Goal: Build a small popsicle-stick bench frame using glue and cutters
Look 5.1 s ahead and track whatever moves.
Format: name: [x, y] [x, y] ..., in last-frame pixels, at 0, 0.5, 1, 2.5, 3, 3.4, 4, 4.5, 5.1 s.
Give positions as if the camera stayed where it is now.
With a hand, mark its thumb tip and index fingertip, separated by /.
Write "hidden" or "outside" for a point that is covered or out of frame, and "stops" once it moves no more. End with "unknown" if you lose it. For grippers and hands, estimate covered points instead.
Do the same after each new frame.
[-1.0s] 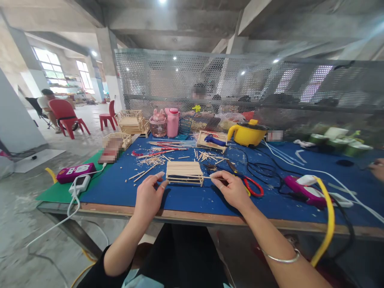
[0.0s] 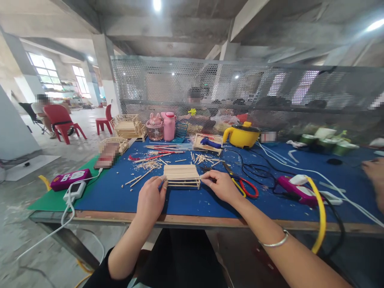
thin wooden stick: [182, 178] [183, 179] [182, 178] [182, 177] [182, 177] [182, 178] [183, 178] [186, 175] [190, 173]
left hand: [165, 181]/[166, 177] [165, 182]/[168, 183] [164, 182]/[165, 173] [160, 190]/[166, 178] [155, 187]/[153, 169] [159, 192]/[163, 171] [165, 188]/[167, 175] [184, 178]/[186, 175] [185, 177]/[184, 184]
right hand: [203, 179]/[201, 181] [202, 180]/[200, 180] [201, 179]/[199, 181] [200, 180]/[200, 181] [201, 180]/[200, 181] [201, 180]/[201, 181] [201, 180]/[201, 184] [198, 174]/[197, 179] [204, 171]/[201, 166]

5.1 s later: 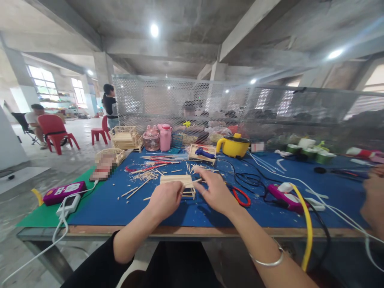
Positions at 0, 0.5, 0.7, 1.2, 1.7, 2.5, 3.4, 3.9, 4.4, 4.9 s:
thin wooden stick: [185, 182] [171, 171] [186, 176] [199, 184] [180, 170] [178, 182] [179, 188] [183, 196] [187, 202] [176, 189]
dark blue-handled cutters: hidden [208, 182] [217, 165] [206, 169] [204, 186] [198, 190] [207, 176] [205, 178] [203, 181] [203, 181]
left hand: [181, 187]/[180, 193] [171, 174]/[172, 185] [183, 179]/[186, 189] [199, 188]/[194, 200] [179, 174]/[181, 183] [185, 181]/[182, 191] [186, 185]/[183, 199] [179, 200]/[188, 182] [185, 204]/[192, 190] [158, 191]/[157, 185]
right hand: [198, 181]/[196, 176] [215, 182]/[215, 186] [225, 172]/[226, 180] [212, 210]/[195, 182] [215, 201]/[198, 178] [211, 204]/[196, 191] [212, 197]/[199, 186] [199, 179]/[206, 166] [194, 205]/[189, 204] [196, 186]/[192, 187]

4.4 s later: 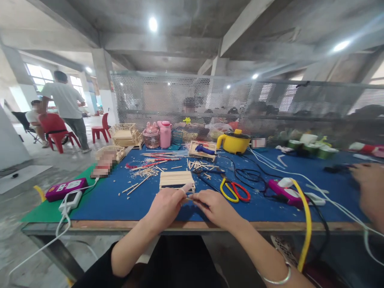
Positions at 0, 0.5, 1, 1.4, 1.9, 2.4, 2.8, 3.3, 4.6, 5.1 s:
thin wooden stick: [187, 198] [176, 185] [177, 185] [177, 184] [177, 185] [177, 185] [177, 183] [175, 184] [182, 184] [182, 184]
left hand: [184, 199]/[191, 186] [158, 188]/[157, 181] [159, 188]/[160, 185] [160, 188]/[162, 188] [160, 189]/[161, 185] [160, 188]/[162, 187] [164, 190]/[161, 188] [165, 191]/[162, 188] [181, 196]/[177, 180] [182, 194]/[176, 180]
right hand: [194, 201]/[189, 200] [195, 182]/[192, 183] [192, 184]/[190, 186] [196, 184]/[191, 180] [194, 182]/[194, 180] [193, 182]/[193, 183] [195, 185]/[188, 182] [178, 199]/[176, 181] [205, 186]/[195, 178] [204, 188]/[193, 182]

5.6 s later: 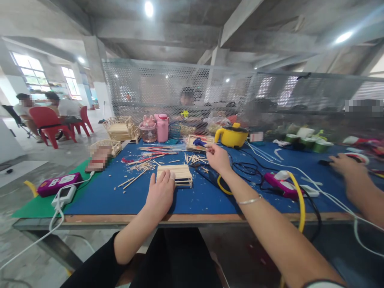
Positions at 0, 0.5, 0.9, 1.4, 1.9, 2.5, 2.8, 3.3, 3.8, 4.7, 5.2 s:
thin wooden stick: [179, 178] [179, 178] [181, 179] [182, 182] [136, 173] [146, 178] [146, 178] [146, 178] [141, 171] [142, 173] [147, 176]
blue hot glue gun: [201, 143] [200, 144] [210, 141] [209, 138] [213, 174] [214, 177] [213, 176] [213, 176] [182, 176] [180, 175] [202, 139]
left hand: [172, 183]/[173, 174] [171, 184]/[173, 174] [166, 186]/[176, 177] [171, 183]/[177, 181] [139, 179]/[140, 179] [149, 181]/[146, 192] [149, 182]/[147, 191] [148, 182]/[147, 191] [137, 178]/[141, 179] [139, 179]/[143, 181] [144, 181]/[148, 180]
right hand: [208, 155]/[203, 149] [197, 147]/[201, 142] [207, 142]/[209, 140] [205, 137]/[202, 142] [220, 176]/[216, 183] [219, 181]/[215, 185] [218, 179]/[215, 184] [218, 180]/[218, 187] [187, 182]/[182, 180] [186, 180]/[182, 180] [203, 141]/[201, 136]

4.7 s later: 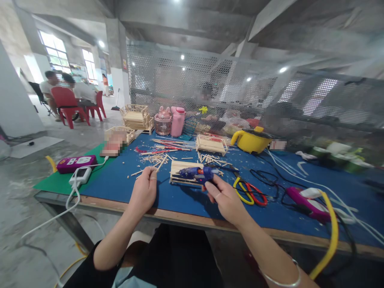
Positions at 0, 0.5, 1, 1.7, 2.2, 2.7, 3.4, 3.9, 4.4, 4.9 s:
thin wooden stick: [160, 166] [164, 170] [169, 174] [200, 185] [189, 177] stops
blue hot glue gun: [200, 174] [222, 139] [221, 141] [219, 144] stops
left hand: [155, 171]/[158, 174] [161, 175]/[164, 174] [163, 177]/[167, 175] [184, 181]/[194, 182] [168, 176]/[170, 171] [171, 178]/[173, 179] [172, 179]/[173, 178] [173, 179]/[173, 177] [173, 177]/[171, 172] [172, 175]/[172, 181]
right hand: [207, 181]/[201, 181] [223, 141]/[221, 136] unknown

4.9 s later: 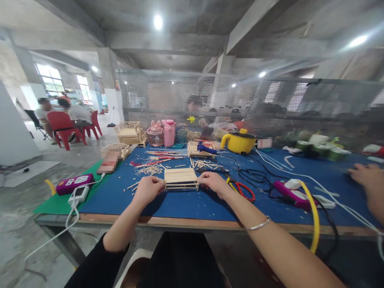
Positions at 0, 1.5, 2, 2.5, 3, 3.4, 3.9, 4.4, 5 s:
wooden stick bench frame: [181, 179] [181, 179] [181, 179] [181, 179] [181, 179] [181, 179] [180, 177] [203, 160] [198, 173]
left hand: [164, 184]/[165, 189] [165, 184]/[166, 186] [161, 180]/[160, 171] [188, 194]/[182, 179] [184, 193]/[182, 179] [179, 193]/[176, 175] [166, 177]/[164, 174] [183, 183]/[184, 175] [173, 172]/[174, 167]
right hand: [197, 180]/[200, 183] [197, 180]/[201, 182] [197, 180]/[201, 182] [209, 169]/[204, 170] [189, 186]/[181, 171] [192, 190]/[182, 166] [194, 175]/[200, 185] [221, 168]/[225, 174] [214, 177]/[219, 183]

